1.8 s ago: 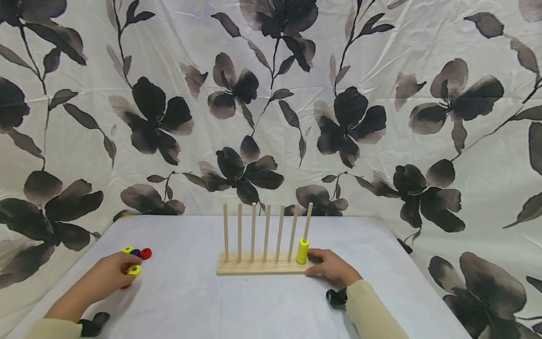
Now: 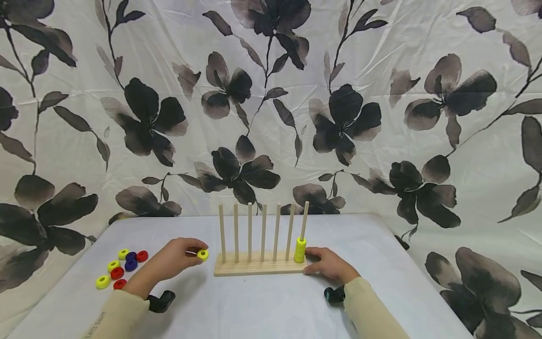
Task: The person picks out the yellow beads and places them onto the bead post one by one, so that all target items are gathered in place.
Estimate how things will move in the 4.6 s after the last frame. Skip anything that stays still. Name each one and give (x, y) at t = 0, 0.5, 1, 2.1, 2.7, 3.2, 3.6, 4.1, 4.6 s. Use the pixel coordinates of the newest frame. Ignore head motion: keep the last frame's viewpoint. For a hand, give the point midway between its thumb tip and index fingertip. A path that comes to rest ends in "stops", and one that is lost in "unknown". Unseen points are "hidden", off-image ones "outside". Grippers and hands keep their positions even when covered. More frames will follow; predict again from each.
yellow bead: (202, 254) (223, 251) (238, 244) (270, 220) (284, 202) (295, 194) (299, 195) (305, 196) (308, 198)
left hand: (200, 254) (219, 249) (233, 243) (265, 221) (277, 202) (288, 194) (292, 193) (296, 197) (300, 198)

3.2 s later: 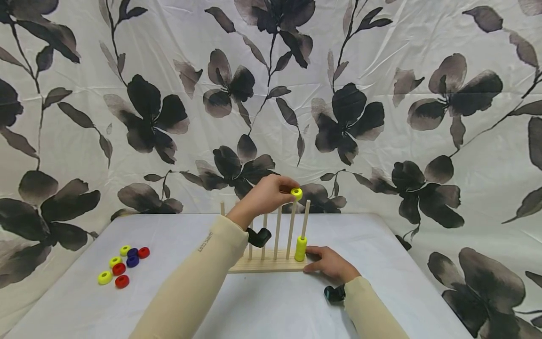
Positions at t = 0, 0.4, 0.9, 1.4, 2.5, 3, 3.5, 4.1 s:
yellow bead: (296, 193) (301, 194) (306, 195) (309, 197) (309, 203) (303, 235) stops
left hand: (290, 193) (294, 192) (298, 196) (302, 197) (302, 203) (290, 202) (264, 198) (234, 196)

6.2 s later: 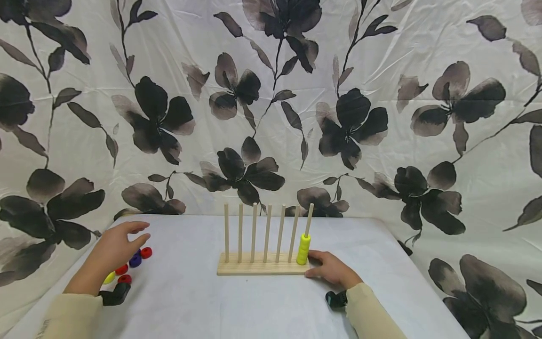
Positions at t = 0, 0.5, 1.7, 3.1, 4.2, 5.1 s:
yellow bead: (109, 277) (109, 277) (109, 277) (111, 271) (135, 252) (158, 246)
left hand: (145, 232) (130, 242) (110, 269) (106, 275) (131, 252) (154, 245)

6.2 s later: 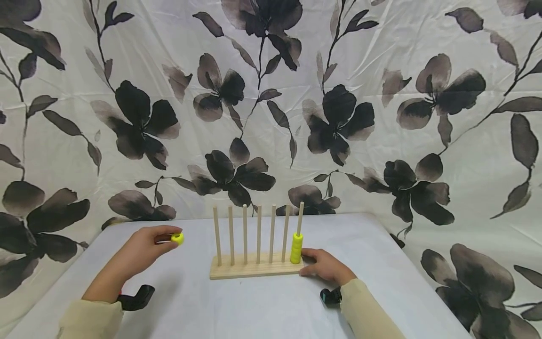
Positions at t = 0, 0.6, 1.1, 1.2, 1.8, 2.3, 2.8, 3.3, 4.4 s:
yellow bead: (177, 238) (200, 223) (218, 212) (221, 210) (251, 200) (270, 194) (288, 195) (297, 197) (302, 200)
left hand: (175, 238) (197, 222) (214, 212) (217, 211) (247, 201) (265, 195) (282, 195) (291, 197) (296, 200)

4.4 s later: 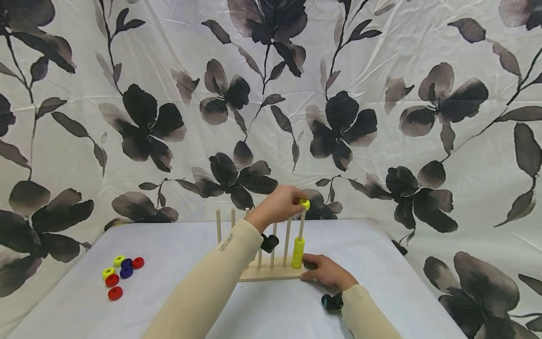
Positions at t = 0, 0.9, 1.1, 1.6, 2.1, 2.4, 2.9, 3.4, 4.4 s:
yellow bead: (305, 204) (300, 236) stops
left hand: (299, 204) (293, 208) (285, 205) (258, 200) (235, 200) (222, 202) (200, 207) (174, 216) (136, 238)

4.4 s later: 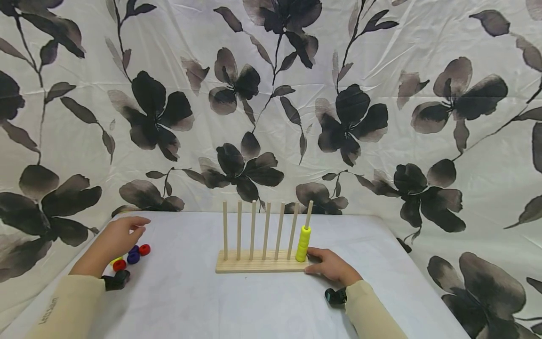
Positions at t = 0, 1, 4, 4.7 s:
yellow bead: (116, 260) hidden hidden (134, 242)
left hand: (143, 227) (120, 251) unknown

